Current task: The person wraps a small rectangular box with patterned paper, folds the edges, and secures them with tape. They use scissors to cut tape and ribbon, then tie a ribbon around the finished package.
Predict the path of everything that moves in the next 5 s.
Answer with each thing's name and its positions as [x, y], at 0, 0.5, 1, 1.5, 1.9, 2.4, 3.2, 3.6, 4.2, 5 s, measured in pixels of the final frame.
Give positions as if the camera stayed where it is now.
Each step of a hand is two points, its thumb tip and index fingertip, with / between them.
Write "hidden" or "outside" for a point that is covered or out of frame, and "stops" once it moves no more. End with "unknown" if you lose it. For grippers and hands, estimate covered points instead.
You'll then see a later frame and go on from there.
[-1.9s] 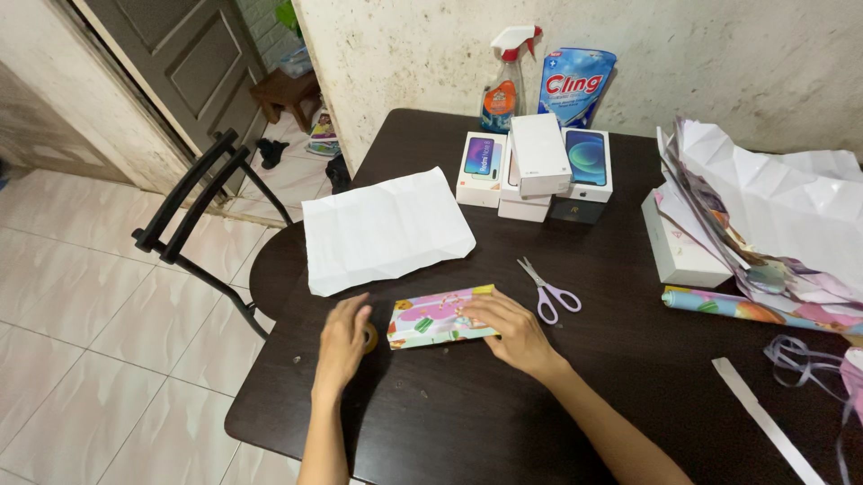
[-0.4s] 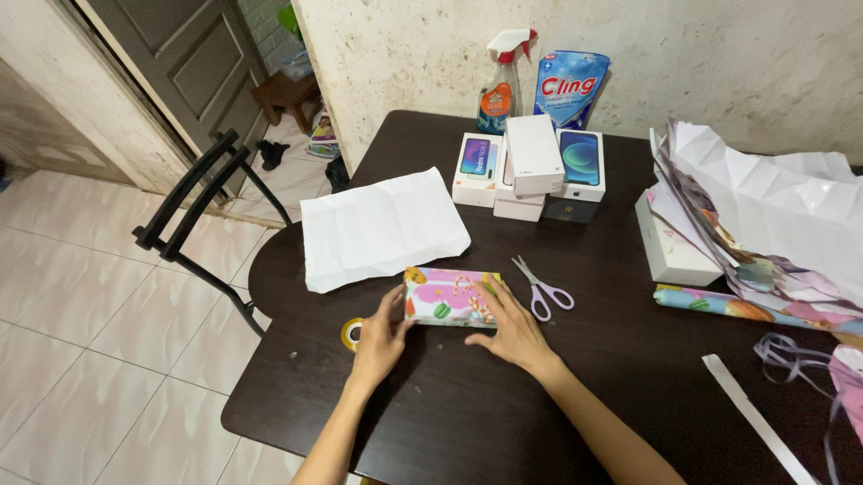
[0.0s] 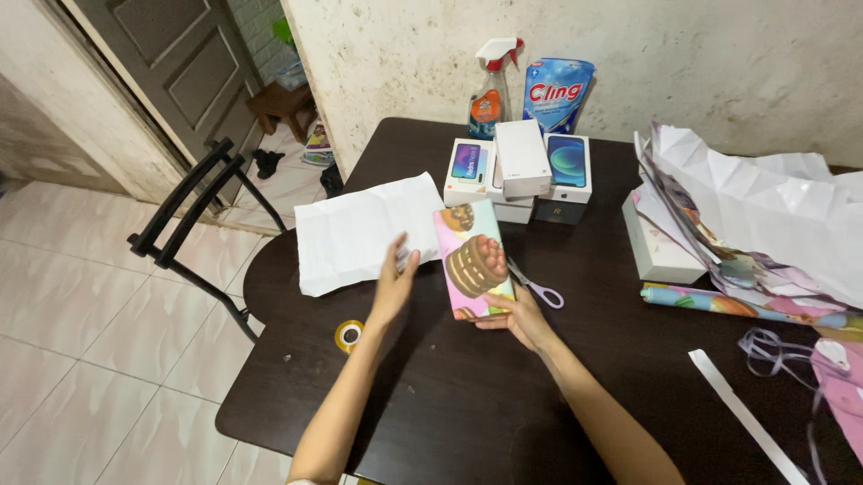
box wrapped in patterned paper: [473, 260] [466, 271] [473, 293] [484, 300] [499, 321] [498, 338] stops
thin lavender ribbon: [779, 354] [779, 354] [779, 354] [779, 354] [793, 363] [607, 324] [529, 253] [544, 292] [560, 320] [573, 292]
left hand: [419, 249]/[406, 228] [449, 279]/[438, 257] [459, 307]/[441, 281] [472, 309]/[454, 277] [484, 334]/[470, 294] [534, 338]/[537, 294] [418, 246]/[434, 241] [392, 257]/[393, 229] [569, 318]/[570, 300] [470, 295]/[473, 278]
right hand: [488, 295]/[483, 278] [480, 290]/[493, 270] [475, 314]/[494, 287] [556, 313]/[563, 309] [750, 348]/[797, 354] [640, 331]/[624, 320] [654, 286]/[650, 261] [635, 295]/[617, 284] [572, 302]/[553, 271] [688, 292]/[669, 253]

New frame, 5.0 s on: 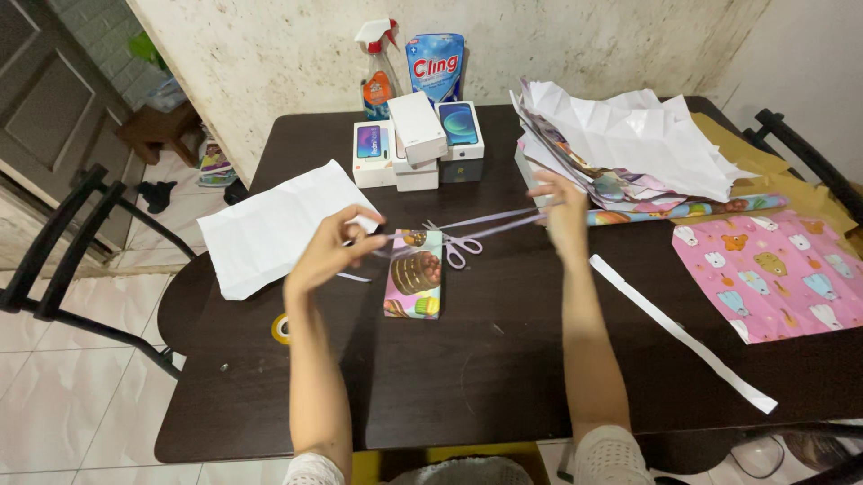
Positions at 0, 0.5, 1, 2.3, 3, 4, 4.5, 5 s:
box wrapped in patterned paper: [414, 273] [414, 273] [414, 273] [414, 273] [414, 273] [414, 273] [404, 270] [392, 245]
thin lavender ribbon: [472, 225] [468, 227] [424, 249] [424, 224] [435, 242] [450, 258] [445, 269] [432, 254]
left hand: [378, 238]/[378, 224] [280, 226]/[280, 232] [401, 256]/[418, 227] [377, 229]/[383, 232] [431, 248]/[429, 256] [425, 248]/[402, 234] [427, 275]/[404, 227] [372, 222]/[392, 225]
right hand: [556, 201]/[536, 172] [657, 190]/[675, 174] [420, 257]/[415, 215] [466, 228]/[462, 236] [448, 241]/[442, 242] [470, 255]/[466, 252] [460, 267]/[459, 270] [455, 263]/[450, 271]

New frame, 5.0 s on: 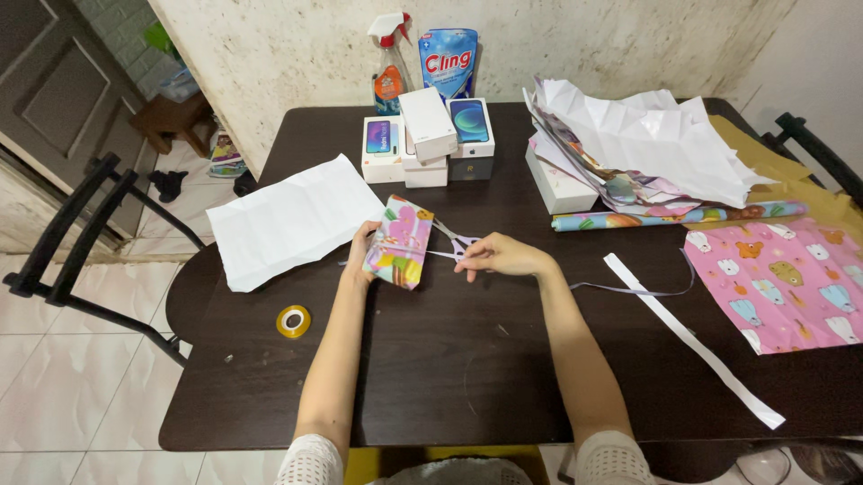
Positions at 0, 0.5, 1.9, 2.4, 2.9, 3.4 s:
box wrapped in patterned paper: [399, 242] [411, 226] [462, 244] [464, 260] [434, 224] [418, 237]
thin lavender ribbon: [440, 253] [449, 246] [469, 250] [480, 241] [424, 284] [416, 293]
left hand: [380, 220]/[400, 223] [399, 213]/[401, 207] [450, 217]/[443, 186] [475, 274]/[472, 206] [437, 208]/[409, 166] [418, 221]/[395, 190]
right hand: [462, 263]/[457, 270] [469, 251]/[465, 259] [476, 232]/[478, 219] [504, 212]/[507, 213] [447, 231]/[439, 225] [428, 310]/[434, 312]

